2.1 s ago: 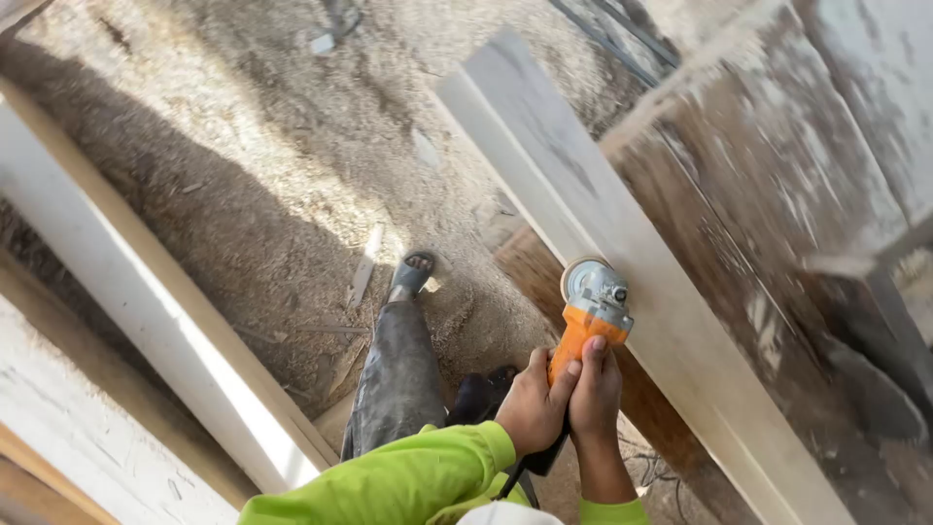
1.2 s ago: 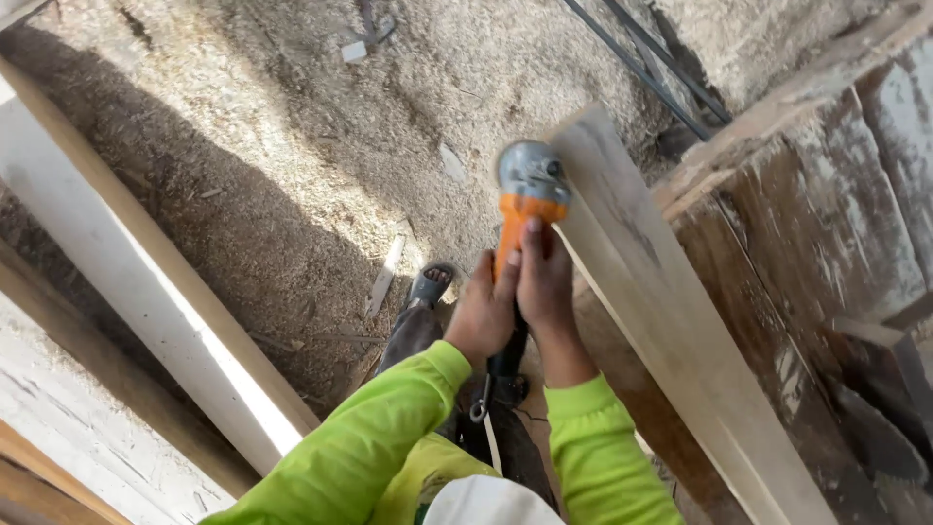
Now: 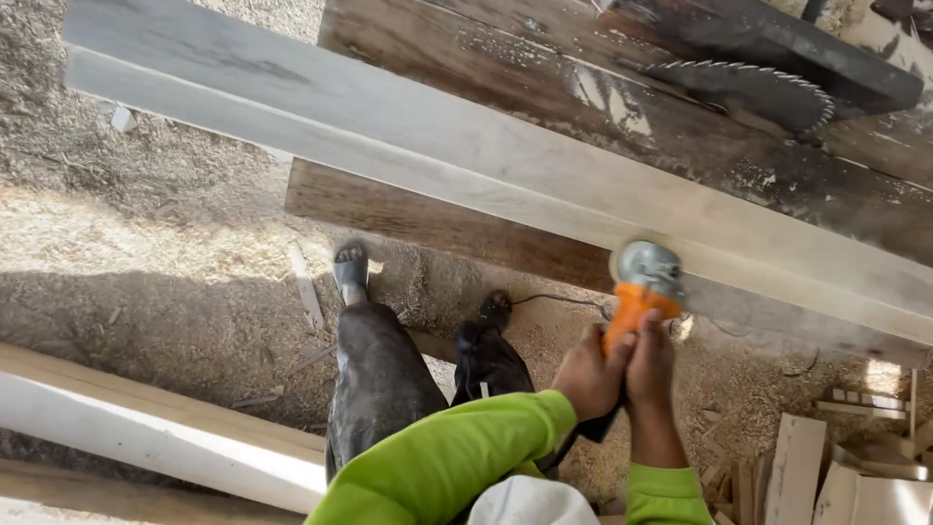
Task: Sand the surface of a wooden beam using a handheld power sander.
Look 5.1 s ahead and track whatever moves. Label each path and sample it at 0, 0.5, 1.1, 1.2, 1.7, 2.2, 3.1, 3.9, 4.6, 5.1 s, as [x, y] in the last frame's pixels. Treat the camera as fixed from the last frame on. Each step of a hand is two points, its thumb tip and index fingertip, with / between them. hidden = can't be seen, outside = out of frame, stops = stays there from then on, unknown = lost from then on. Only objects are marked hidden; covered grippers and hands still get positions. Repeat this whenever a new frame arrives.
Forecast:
orange and grey angle grinder sander: [641, 305] [479, 295] [229, 300] [198, 299] [146, 290] [238, 286] [558, 337] [536, 337] [423, 320] [558, 325]
left hand: [624, 333]/[600, 334] [461, 342]/[457, 328] [207, 353]/[226, 339] [178, 353]/[204, 340] [133, 342]/[161, 330] [219, 334]/[245, 327] [545, 374]/[537, 364] [517, 381]/[505, 357] [413, 364]/[426, 356] [554, 361]/[549, 361]
right hand: [649, 312]/[618, 320] [485, 306]/[479, 305] [232, 311]/[260, 306] [200, 307]/[229, 305] [140, 299]/[166, 290] [236, 297]/[262, 295] [563, 350]/[547, 344] [542, 353]/[528, 342] [428, 341]/[422, 338] [565, 337]/[548, 336]

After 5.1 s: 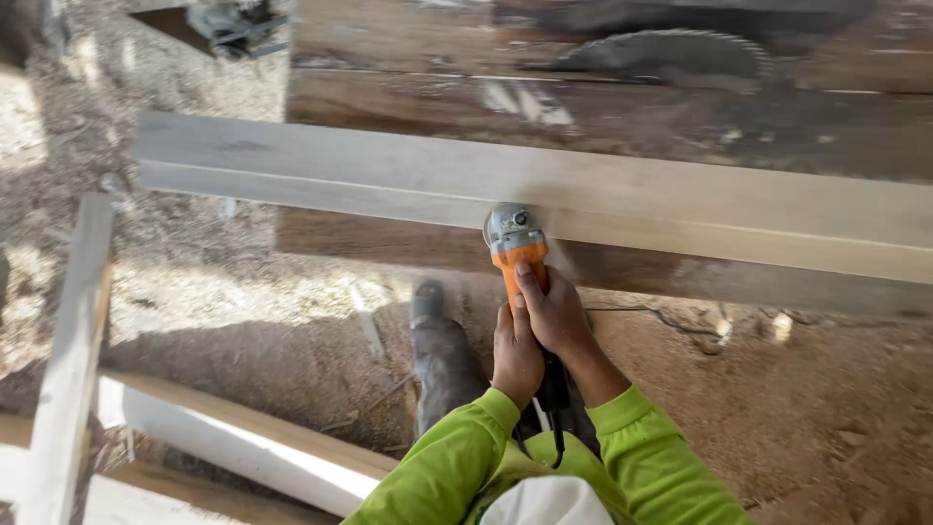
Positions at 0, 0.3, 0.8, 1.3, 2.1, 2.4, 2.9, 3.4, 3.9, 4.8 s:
orange and grey angle grinder sander: [522, 261] [669, 276] [508, 276] [491, 257] [808, 266] [741, 272] [405, 260] [568, 277] [811, 275] [752, 303]
left hand: [518, 299]/[533, 305] [668, 310]/[648, 315] [511, 322]/[499, 313] [498, 295]/[505, 296] [802, 297]/[772, 301] [736, 319]/[706, 315] [442, 304]/[435, 291] [571, 314]/[573, 317] [818, 317]/[796, 317] [751, 346]/[724, 331]
right hand: [521, 269]/[523, 278] [683, 283]/[670, 306] [501, 288]/[501, 280] [484, 265]/[490, 271] [826, 271]/[793, 283] [766, 283]/[738, 291] [396, 272]/[413, 281] [573, 283]/[571, 282] [824, 282]/[792, 285] [772, 311]/[746, 312]

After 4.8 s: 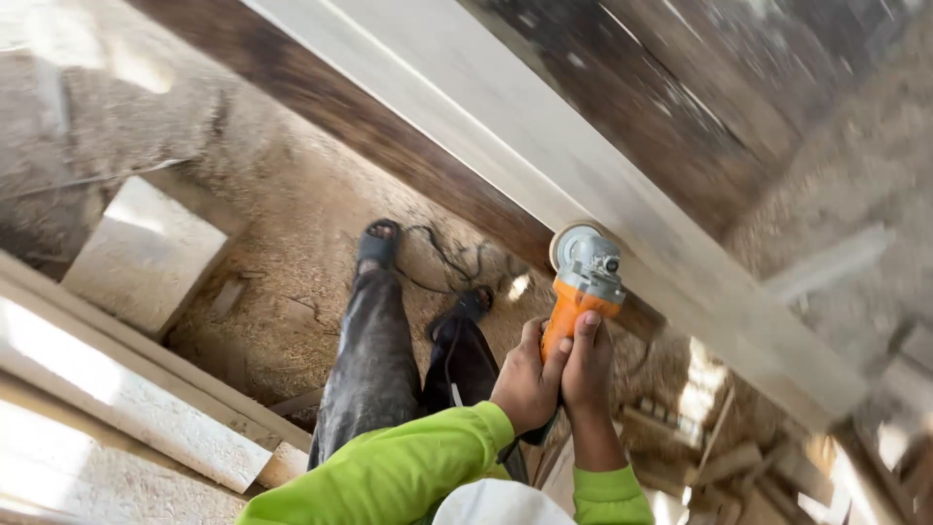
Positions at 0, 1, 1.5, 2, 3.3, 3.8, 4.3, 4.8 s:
orange and grey angle grinder sander: [582, 303] [627, 314] [743, 381] [673, 356] [819, 431] [764, 403] [815, 433] [856, 460]
left hand: [563, 341]/[546, 318] [615, 350]/[607, 338] [739, 413]/[708, 396] [648, 412]/[645, 381] [815, 452]/[777, 441] [748, 438]/[732, 420] [814, 467]/[789, 455] [855, 486]/[826, 473]
right hand: [595, 317]/[569, 309] [635, 324]/[610, 320] [750, 392]/[713, 391] [689, 375]/[653, 364] [823, 434]/[780, 431] [799, 425]/[760, 410] [838, 449]/[792, 439] [870, 470]/[822, 457]

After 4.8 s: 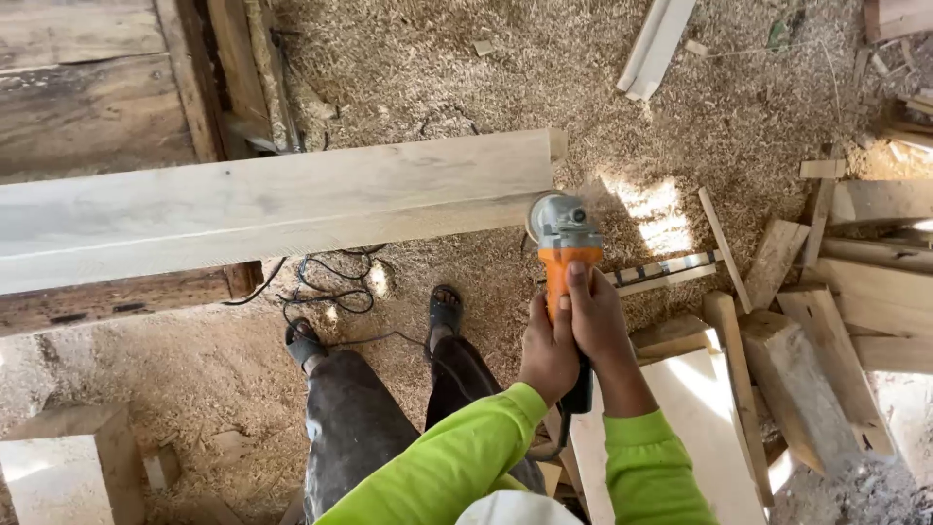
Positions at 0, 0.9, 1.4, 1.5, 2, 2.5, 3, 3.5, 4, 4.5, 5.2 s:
orange and grey angle grinder sander: [570, 260] [510, 267] [264, 304] [184, 305] [145, 322] [352, 294] [555, 268] [428, 294] [102, 322] [135, 315] [419, 277]
left hand: [563, 297]/[559, 295] [497, 313]/[495, 306] [255, 348]/[271, 331] [205, 356]/[214, 335] [156, 364]/[186, 341] [343, 340]/[358, 321] [538, 308]/[525, 298] [410, 341]/[412, 324] [128, 366]/[160, 344] [150, 359]/[174, 338] [410, 322]/[421, 308]
right hand: [574, 265]/[560, 276] [517, 275]/[513, 281] [261, 310]/[287, 316] [159, 321]/[192, 322] [106, 345]/[149, 328] [346, 305]/[361, 300] [556, 281]/[551, 290] [436, 303]/[441, 301] [62, 344]/[104, 335] [103, 335]/[146, 319] [418, 285]/[427, 288]

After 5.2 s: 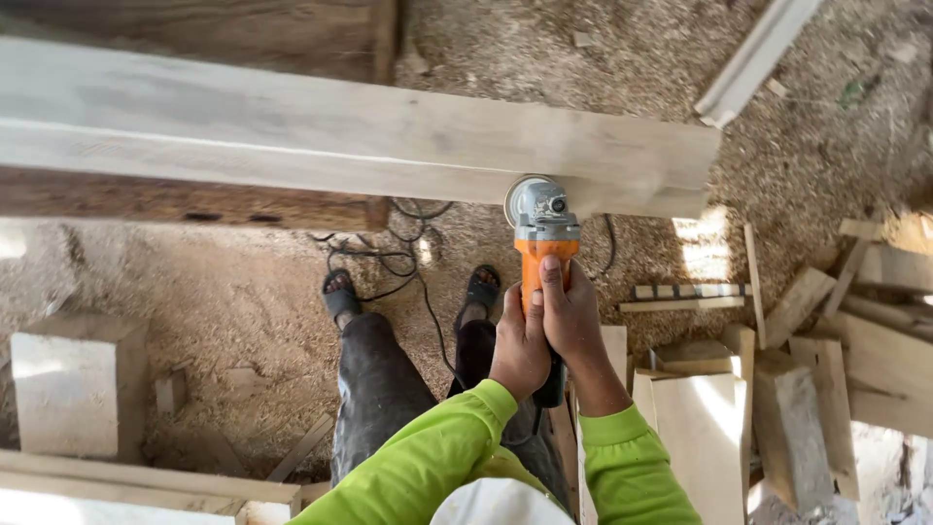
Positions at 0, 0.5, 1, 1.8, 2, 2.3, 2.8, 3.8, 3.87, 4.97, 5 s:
orange and grey angle grinder sander: [547, 252] [665, 276] [203, 249] [512, 254] [588, 258] [680, 276] [324, 250] [467, 265] [389, 263] [708, 279] [717, 280]
left hand: [537, 294]/[536, 283] [646, 314]/[623, 308] [216, 306]/[258, 281] [506, 297]/[517, 297] [580, 300]/[577, 296] [660, 305]/[636, 305] [329, 304]/[362, 288] [474, 332]/[456, 298] [394, 323]/[407, 303] [693, 311]/[670, 305] [704, 311]/[680, 306]
right hand: [550, 259]/[542, 266] [682, 285]/[647, 285] [182, 272]/[229, 264] [512, 260]/[510, 266] [591, 266]/[581, 275] [699, 280]/[661, 289] [323, 268]/[333, 271] [471, 279]/[454, 280] [393, 278]/[391, 276] [721, 288]/[681, 295] [735, 288]/[690, 293]

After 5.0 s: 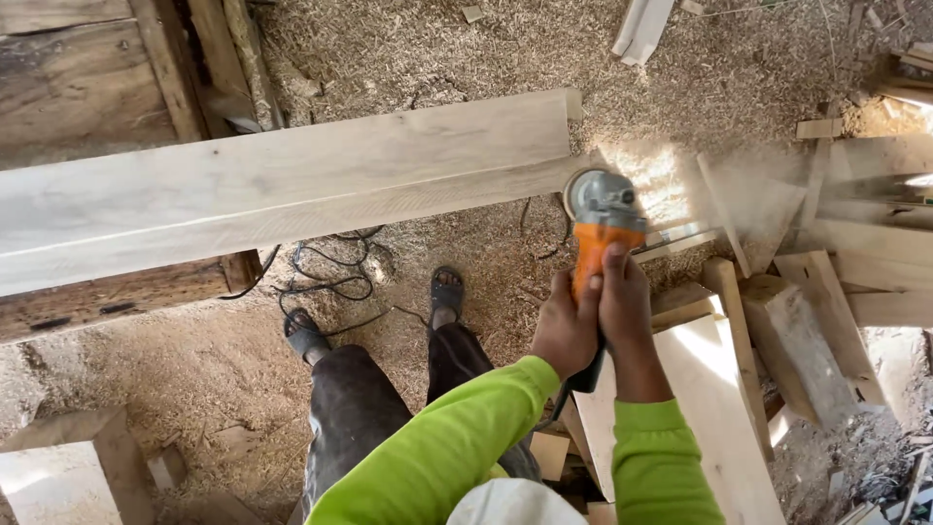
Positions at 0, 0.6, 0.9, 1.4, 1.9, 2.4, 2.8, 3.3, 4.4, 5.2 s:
orange and grey angle grinder sander: [606, 241] [572, 260] [306, 302] [555, 245] [544, 247] [451, 262] [591, 239] [444, 269] outside [344, 248]
left hand: [592, 281]/[578, 277] [560, 303]/[548, 292] [342, 347]/[366, 327] [554, 296]/[550, 281] [545, 288]/[545, 279] [461, 313]/[474, 291] [585, 276]/[573, 269] [439, 316]/[434, 301] outside [287, 303]/[313, 297]
right hand: [620, 247]/[591, 259] [578, 270]/[566, 286] [299, 318]/[331, 304] [567, 252]/[561, 269] [555, 257]/[545, 265] [456, 271]/[457, 269] [599, 250]/[588, 262] [451, 276]/[454, 284] outside [384, 245]/[395, 267]

